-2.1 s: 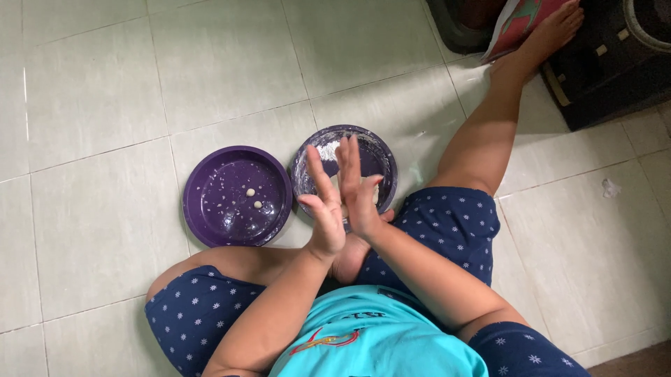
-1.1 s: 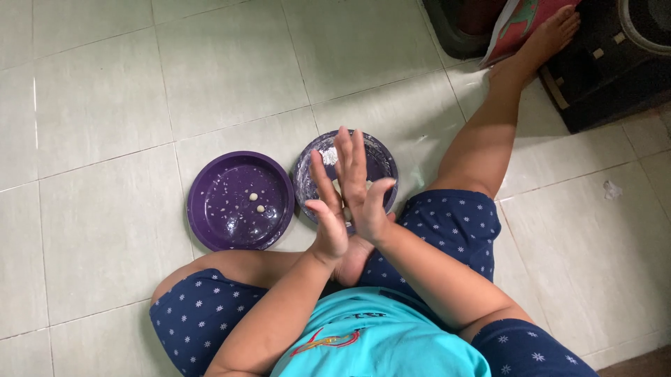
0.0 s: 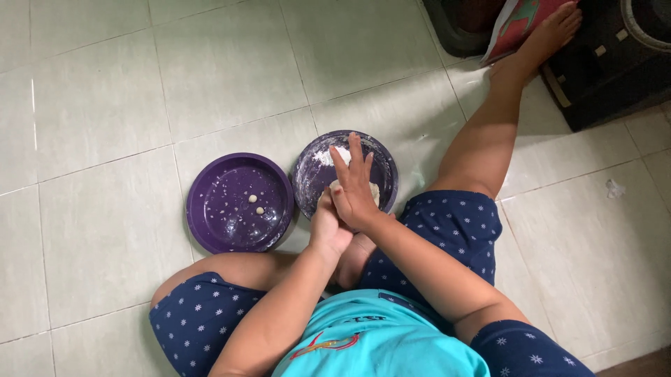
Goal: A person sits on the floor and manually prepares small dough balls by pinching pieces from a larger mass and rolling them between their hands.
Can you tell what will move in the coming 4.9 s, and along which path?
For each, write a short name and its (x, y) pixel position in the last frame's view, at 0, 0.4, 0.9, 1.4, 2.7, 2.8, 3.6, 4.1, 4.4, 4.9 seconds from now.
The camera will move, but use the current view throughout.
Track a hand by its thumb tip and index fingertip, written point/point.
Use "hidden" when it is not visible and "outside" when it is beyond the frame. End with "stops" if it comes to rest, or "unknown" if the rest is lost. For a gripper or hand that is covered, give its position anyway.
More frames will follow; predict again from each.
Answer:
small dough ball: (279, 207) (271, 205) (259, 202) stops
small dough ball: hidden hidden hidden (339, 197) (361, 187) (357, 190) (333, 208) hidden hidden hidden
left hand: (328, 182)/(345, 187) (264, 189)/(268, 191) (308, 198)/(306, 192) (338, 199)/(337, 192) (340, 201)/(341, 182) (336, 207)/(334, 177) (314, 178)/(341, 162) (293, 195)/(308, 159) (310, 197)/(316, 159) (298, 201)/(312, 160)
right hand: (340, 189)/(333, 145) (354, 186)/(351, 173) (340, 204)/(340, 199) (340, 210)/(333, 188) (366, 186)/(363, 183) (363, 188)/(357, 184) (356, 197)/(338, 171) (387, 190)/(345, 142) (394, 186)/(358, 136) (380, 195)/(349, 147)

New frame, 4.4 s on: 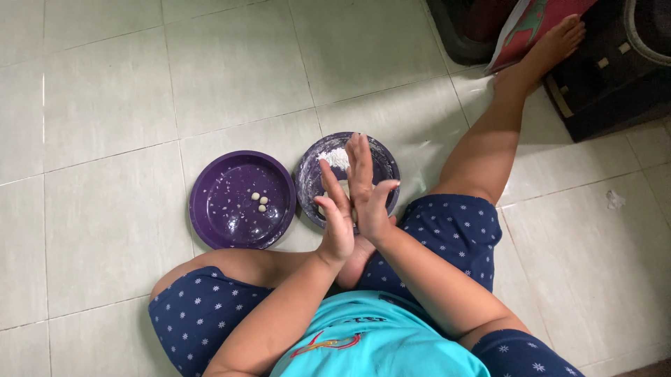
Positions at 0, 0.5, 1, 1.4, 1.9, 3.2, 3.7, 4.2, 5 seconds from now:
left hand: (314, 194)/(322, 157) (302, 198)/(318, 158) (310, 197)/(321, 160) (313, 197)/(324, 158) (308, 198)/(323, 157) (297, 190)/(313, 153) (295, 186)/(308, 152) (289, 183)/(303, 150) (295, 190)/(309, 152)
right hand: (398, 186)/(363, 136) (384, 194)/(354, 147) (382, 213)/(347, 158) (396, 183)/(366, 132) (387, 181)/(359, 140) (379, 188)/(347, 150) (372, 203)/(345, 153) (367, 205)/(338, 151) (376, 189)/(353, 144)

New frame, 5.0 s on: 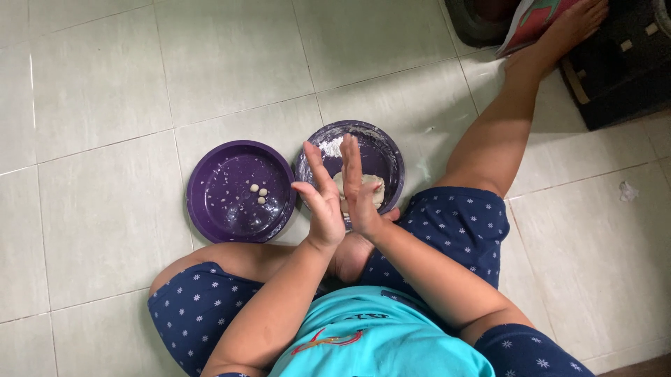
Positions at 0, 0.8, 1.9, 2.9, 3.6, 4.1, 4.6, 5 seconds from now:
small dough ball: hidden (350, 208) hidden (280, 182) stops
left hand: (294, 187)/(308, 146) (311, 195)/(324, 152) (311, 183)/(330, 183) (320, 198)/(320, 191) (339, 197)/(336, 187) (343, 198)/(340, 191) stops
right hand: (379, 187)/(355, 138) (393, 182)/(361, 128) (336, 205)/(324, 162) (346, 196)/(347, 193) (344, 197)/(338, 188) (344, 203)/(341, 191) (347, 204)/(346, 196) (346, 204)/(346, 197)

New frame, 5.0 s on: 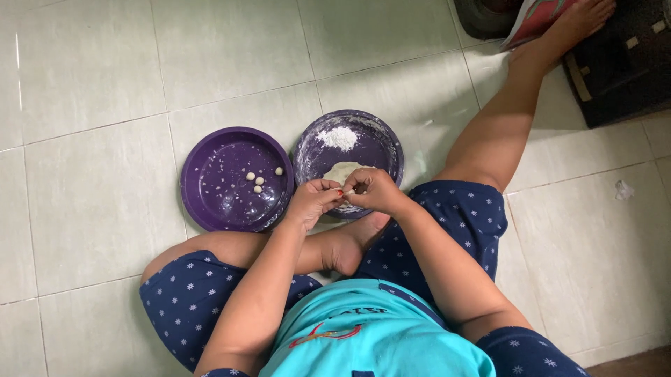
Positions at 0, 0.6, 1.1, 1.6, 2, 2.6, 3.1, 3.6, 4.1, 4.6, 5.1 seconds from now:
small dough ball: (347, 192) (364, 161) hidden hidden hidden hidden hidden hidden hidden hidden hidden
left hand: (344, 193)/(340, 185) (343, 183)/(340, 181) (308, 155)/(337, 169) (306, 159)/(325, 148) (303, 164)/(319, 144) (298, 164)/(312, 137) (313, 166)/(328, 136) (296, 169)/(310, 141) (309, 170)/(321, 141) (311, 176)/(315, 140) unknown
right hand: (345, 196)/(346, 189) (368, 164)/(365, 159) (327, 195)/(329, 190) (351, 193)/(317, 152) (369, 172)/(345, 127) (364, 194)/(333, 143) (374, 177)/(341, 134) (377, 169)/(351, 127) (374, 183)/(344, 138) (381, 182)/(349, 141) (391, 180)/(355, 132)

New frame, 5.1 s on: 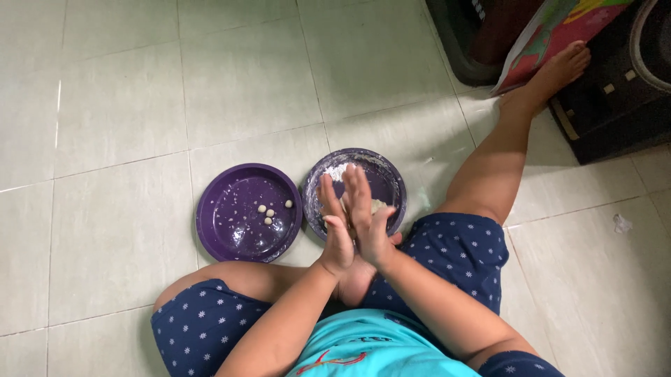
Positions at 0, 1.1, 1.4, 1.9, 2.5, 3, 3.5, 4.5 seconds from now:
right hand: (394, 207)/(361, 165) (395, 195)/(365, 162) (403, 203)/(363, 161) (386, 204)/(356, 173) (396, 210)/(355, 167) (391, 199)/(362, 166) (389, 220)/(355, 177) (382, 220)/(351, 177)

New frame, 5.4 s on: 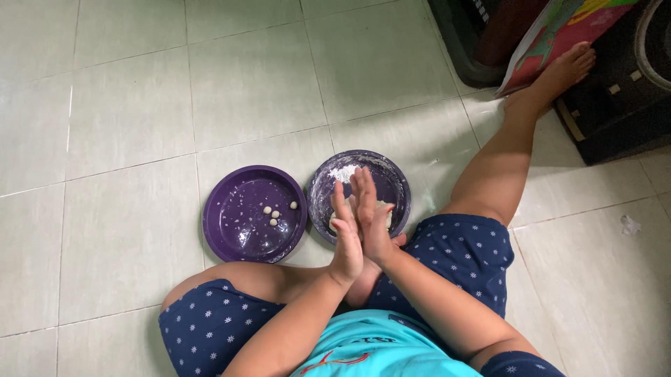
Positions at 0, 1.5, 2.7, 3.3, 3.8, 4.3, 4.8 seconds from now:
small piece of dough: hidden hidden (346, 227) (356, 229) (378, 201) (368, 210) (378, 208)
left hand: (324, 215)/(333, 184) (298, 215)/(297, 212) (346, 224)/(346, 221) (355, 231)/(351, 226) (355, 210)/(354, 205) (353, 219)/(358, 211) (357, 218)/(358, 209)
right hand: (395, 207)/(367, 168) (367, 217)/(364, 195) (347, 238)/(345, 216) (358, 233)/(356, 226) (376, 206)/(376, 198) (373, 218)/(372, 212) (381, 212)/(377, 206)

